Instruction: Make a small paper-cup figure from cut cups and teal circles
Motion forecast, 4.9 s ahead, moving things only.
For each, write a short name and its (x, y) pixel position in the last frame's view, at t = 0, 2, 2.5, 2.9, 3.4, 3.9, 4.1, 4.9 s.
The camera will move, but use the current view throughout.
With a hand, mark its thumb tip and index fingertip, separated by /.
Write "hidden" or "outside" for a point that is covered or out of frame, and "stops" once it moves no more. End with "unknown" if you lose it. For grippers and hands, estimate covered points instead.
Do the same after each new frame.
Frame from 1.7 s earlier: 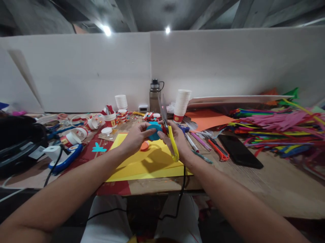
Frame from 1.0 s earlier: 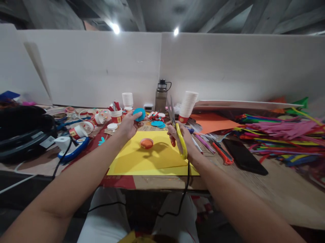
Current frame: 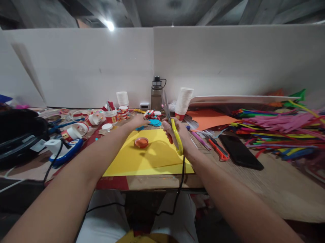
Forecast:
scissors with yellow and red handles: (172, 124) (161, 129) stops
teal paper circle: (141, 128) (145, 120) stops
left hand: (150, 122)/(146, 120) (151, 115)/(149, 117) (151, 117)/(149, 117) stops
right hand: (162, 122)/(163, 122) (153, 132)/(153, 129) (153, 131)/(153, 131) (154, 132)/(155, 134) (153, 132)/(155, 133) (154, 133)/(158, 136) (153, 133)/(156, 133) (153, 134)/(157, 136)

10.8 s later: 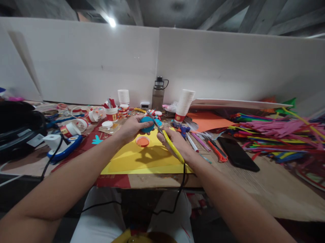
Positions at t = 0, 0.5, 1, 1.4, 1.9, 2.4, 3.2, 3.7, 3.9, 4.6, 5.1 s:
right hand: (156, 136)/(161, 140) (155, 135)/(158, 136) (156, 137)/(162, 140) (156, 135)/(157, 135) (156, 136)/(157, 136) (156, 137)/(162, 140) (156, 137)/(162, 140) (155, 135)/(157, 136) (156, 135)/(159, 138) (155, 135)/(156, 135) (156, 136)/(160, 139)

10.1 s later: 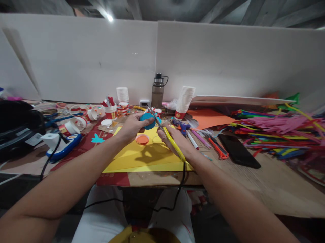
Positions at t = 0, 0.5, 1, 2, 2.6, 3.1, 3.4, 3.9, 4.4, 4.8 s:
teal paper circle: (148, 121) (146, 121) (147, 123) (145, 123) (145, 120) (147, 122) (147, 122) (146, 122) (142, 122) (140, 124)
left hand: (155, 119)/(153, 119) (153, 119)/(152, 119) (155, 120)/(153, 121) (154, 122)/(152, 123) (152, 120)/(150, 120) (153, 122)/(152, 122) (153, 122)/(152, 122) (153, 123)/(152, 122) (149, 122)/(147, 124) (145, 122)/(143, 122)
right hand: (156, 133)/(160, 135) (157, 134)/(163, 138) (156, 133)/(158, 134) (157, 132)/(159, 132) (157, 132)/(159, 134) (157, 133)/(159, 134) (157, 132)/(159, 135) (156, 134)/(163, 138) (157, 132)/(162, 132) (165, 140)/(166, 135)

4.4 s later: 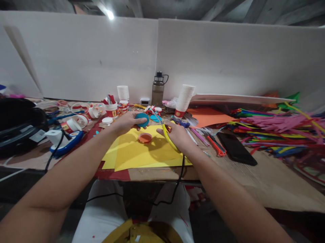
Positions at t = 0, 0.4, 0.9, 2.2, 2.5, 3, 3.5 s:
scissors with yellow and red handles: (163, 126) (161, 133) (169, 130) stops
teal paper circle: (142, 120) (140, 122) (143, 125) (147, 128) (147, 126) (150, 123) (150, 123)
left hand: (149, 120)/(147, 122) (145, 120)/(143, 120) (149, 124)/(147, 124) (149, 126)/(147, 129) (149, 126)/(148, 125) (148, 117)/(150, 120) (148, 116)/(153, 119)
right hand: (157, 130)/(162, 130) (165, 138)/(166, 133) (143, 133)/(143, 119) (145, 136)/(147, 125) (144, 132)/(148, 120) (153, 121)/(151, 117) (154, 120)/(152, 116)

